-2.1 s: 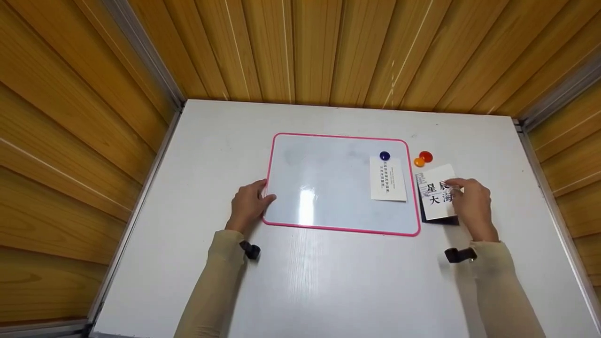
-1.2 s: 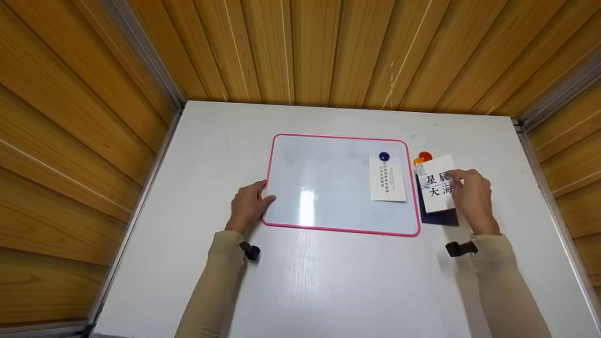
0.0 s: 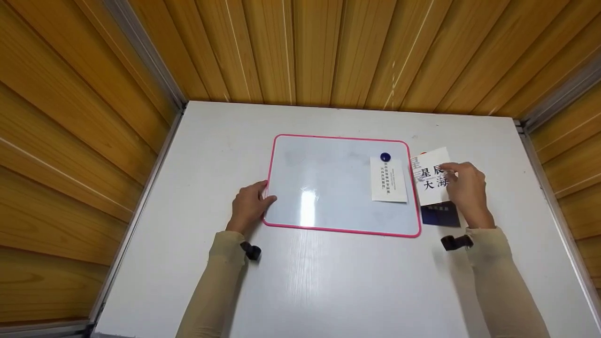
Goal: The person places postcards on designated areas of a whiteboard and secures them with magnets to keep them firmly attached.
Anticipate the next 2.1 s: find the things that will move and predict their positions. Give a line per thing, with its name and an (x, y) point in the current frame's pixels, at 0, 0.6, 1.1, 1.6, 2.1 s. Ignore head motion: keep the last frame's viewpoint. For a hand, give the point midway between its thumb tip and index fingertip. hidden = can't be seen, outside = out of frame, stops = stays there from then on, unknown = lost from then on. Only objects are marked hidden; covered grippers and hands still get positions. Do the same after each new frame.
white postcard with four large black Chinese characters: (433, 177) (427, 173) (421, 170) (413, 168) (407, 166)
right hand: (452, 173) (445, 170) (439, 167) (433, 165) (425, 162)

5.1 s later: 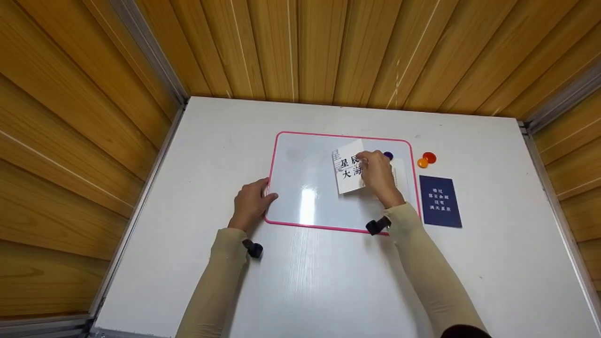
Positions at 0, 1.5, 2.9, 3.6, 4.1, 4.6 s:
white postcard with four large black Chinese characters: (350, 166) (344, 172) stops
right hand: (364, 163) (351, 175) stops

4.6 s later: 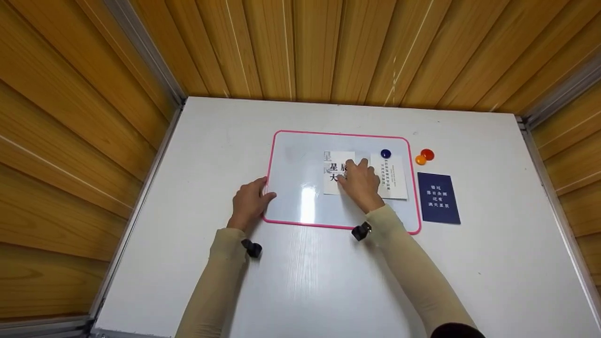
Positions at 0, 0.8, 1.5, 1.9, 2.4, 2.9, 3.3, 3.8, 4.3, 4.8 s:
right hand: (348, 175) (349, 165) (355, 163) (365, 160) (387, 152) (402, 153) (414, 155) (425, 156) (437, 156) (438, 156)

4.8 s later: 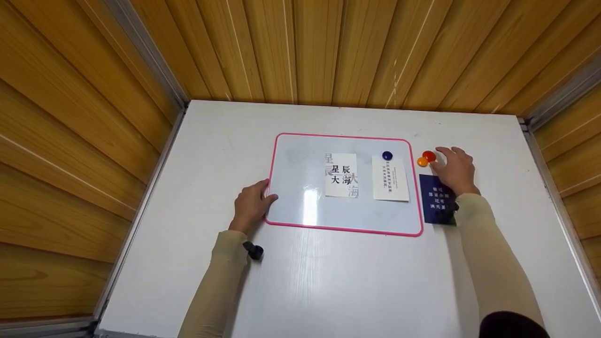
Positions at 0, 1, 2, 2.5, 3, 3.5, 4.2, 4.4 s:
red round magnet: (429, 156) (428, 157) (429, 157) (430, 156) (426, 151) (415, 146) (402, 145) (396, 145)
right hand: (440, 158) (435, 161) (436, 162) (436, 162) (431, 157) (422, 151) (409, 150) (403, 150)

